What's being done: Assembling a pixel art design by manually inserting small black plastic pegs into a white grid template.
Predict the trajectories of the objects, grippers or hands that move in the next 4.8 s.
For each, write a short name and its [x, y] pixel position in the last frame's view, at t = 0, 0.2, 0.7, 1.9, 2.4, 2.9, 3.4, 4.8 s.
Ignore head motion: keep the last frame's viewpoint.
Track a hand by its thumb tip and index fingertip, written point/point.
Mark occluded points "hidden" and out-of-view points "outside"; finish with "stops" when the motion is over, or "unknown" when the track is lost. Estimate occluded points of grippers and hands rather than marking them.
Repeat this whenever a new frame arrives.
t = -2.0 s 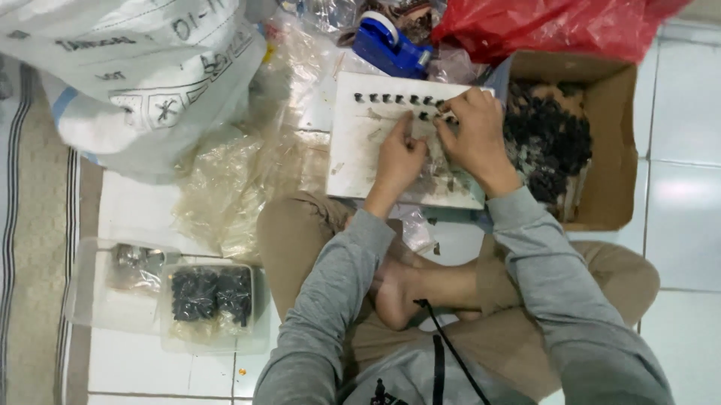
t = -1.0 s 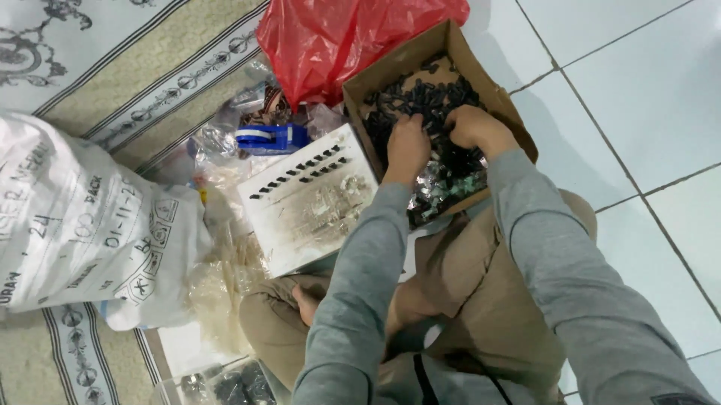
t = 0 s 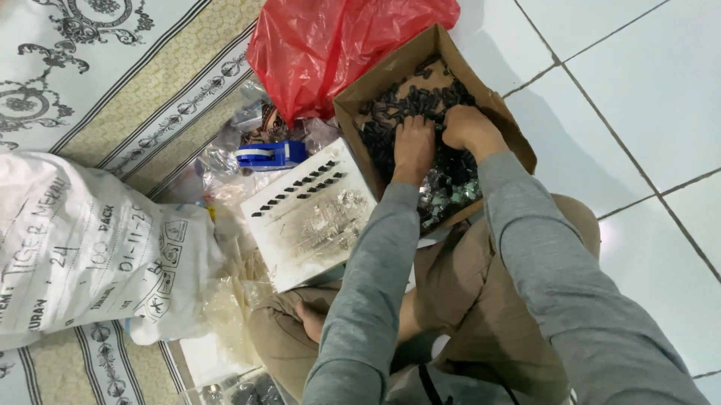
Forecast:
small black plastic peg: hidden hidden hidden [430, 125] [429, 124] [431, 125] [442, 105] [272, 215]
left hand: [428, 132]/[427, 130] [432, 140]/[434, 140] [424, 150]/[420, 141] [428, 129]/[429, 130] [427, 129]/[426, 128] [428, 124]/[429, 124] [413, 142]/[414, 137] [280, 216]/[279, 207]
right hand: [443, 135]/[452, 126] [444, 135]/[450, 128] [444, 132]/[446, 134] [429, 125]/[435, 121] [432, 124]/[435, 120] [433, 128]/[443, 121] [438, 105]/[439, 103] [282, 210]/[281, 207]

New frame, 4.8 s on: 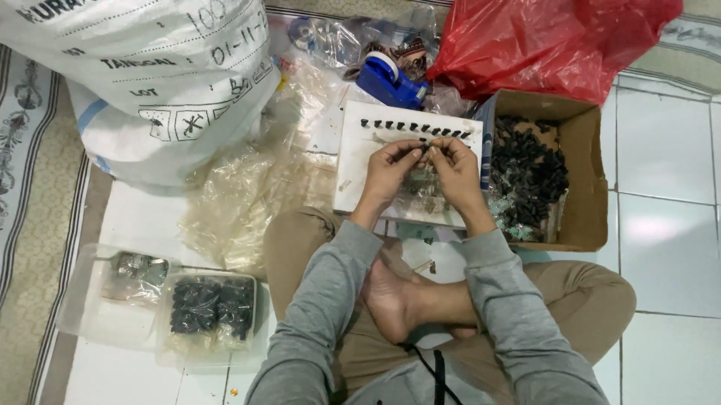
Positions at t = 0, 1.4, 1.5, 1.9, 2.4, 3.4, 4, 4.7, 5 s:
small black plastic peg: [426, 145] [425, 142] [424, 139] [417, 135] [412, 138] [415, 150] stops
left hand: [420, 150]/[420, 141] [419, 145]/[419, 135] [415, 145]/[415, 134] [405, 159]/[400, 135] [410, 160]/[405, 137] [433, 179]/[435, 167] [523, 229]/[523, 223] [524, 227]/[518, 218] [515, 214]/[511, 210]
right hand: [431, 147]/[428, 144] [425, 145]/[425, 139] [430, 140]/[430, 135] [420, 140]/[419, 135] [414, 143]/[413, 137] [567, 212]/[566, 210] [532, 227]/[525, 221] [536, 223]/[526, 221] [522, 217]/[515, 216]

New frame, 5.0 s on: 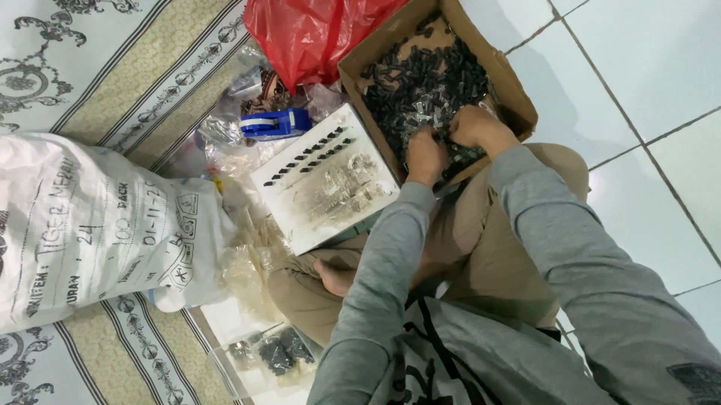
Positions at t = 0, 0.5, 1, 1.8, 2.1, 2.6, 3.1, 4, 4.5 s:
small black plastic peg: hidden hidden hidden [462, 83] [428, 127] [342, 216] [337, 221] [341, 221] [333, 220]
left hand: [436, 142]/[435, 136] [434, 111]/[427, 106] [441, 110]/[437, 108] [406, 141]/[406, 133] [348, 214]/[346, 203] [334, 229]/[329, 220] [328, 231]/[324, 223] [328, 235]/[323, 227] [323, 231]/[319, 223]
right hand: [452, 133]/[453, 132] [447, 120]/[451, 106] [451, 107]/[454, 109] [449, 87]/[452, 85] [414, 138]/[411, 132] [332, 224]/[330, 222] [330, 228]/[330, 228] [335, 227]/[334, 228] [321, 230]/[323, 226]

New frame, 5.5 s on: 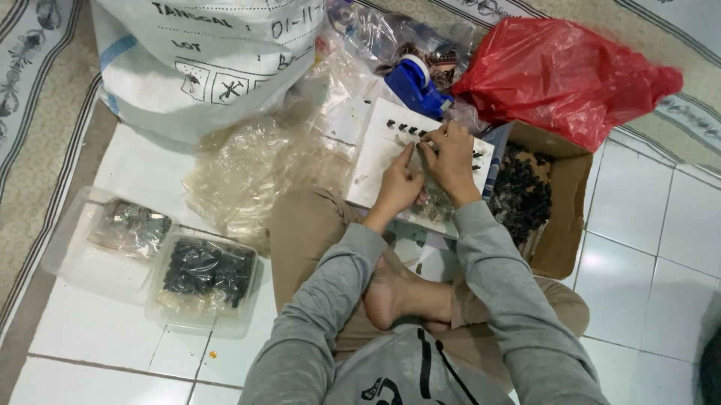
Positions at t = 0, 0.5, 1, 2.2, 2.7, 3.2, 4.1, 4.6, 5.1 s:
left hand: [419, 175]/[411, 148] [420, 178]/[412, 150] [444, 185]/[444, 162] [509, 223]/[507, 223] [516, 209]/[512, 210] [504, 202]/[499, 200] [515, 194]/[519, 185] [515, 195]/[518, 189] [526, 196]/[529, 192]
right hand: [422, 144]/[426, 141] [423, 147]/[427, 140] [520, 209]/[524, 203] [527, 223]/[519, 229] [543, 221]/[534, 221] [546, 218]/[539, 214] [519, 210]/[513, 203] [504, 204]/[501, 205] [521, 210]/[514, 206]

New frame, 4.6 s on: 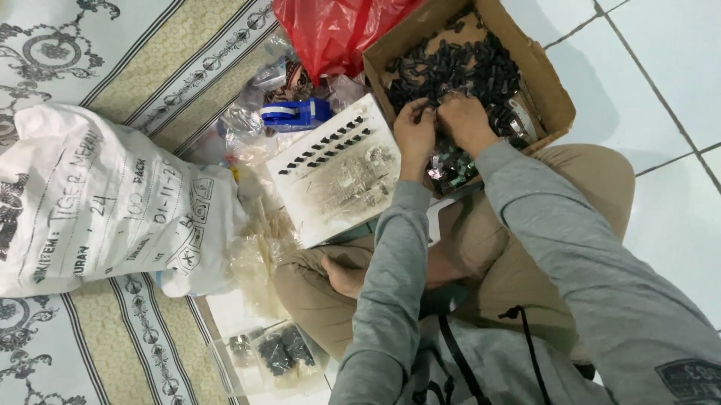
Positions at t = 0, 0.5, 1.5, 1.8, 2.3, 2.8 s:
small black plastic peg: hidden hidden [426, 97] [384, 175] [368, 206] [368, 207]
left hand: [427, 109]/[426, 99] [423, 108]/[425, 100] [396, 126]/[399, 121] [368, 197]/[367, 188] [371, 210]/[365, 202] [362, 212]/[360, 203]
right hand: [450, 111]/[449, 114] [458, 107]/[453, 108] [427, 97]/[425, 98] [389, 175]/[385, 174] [369, 205]/[366, 207] [371, 206]/[368, 206]

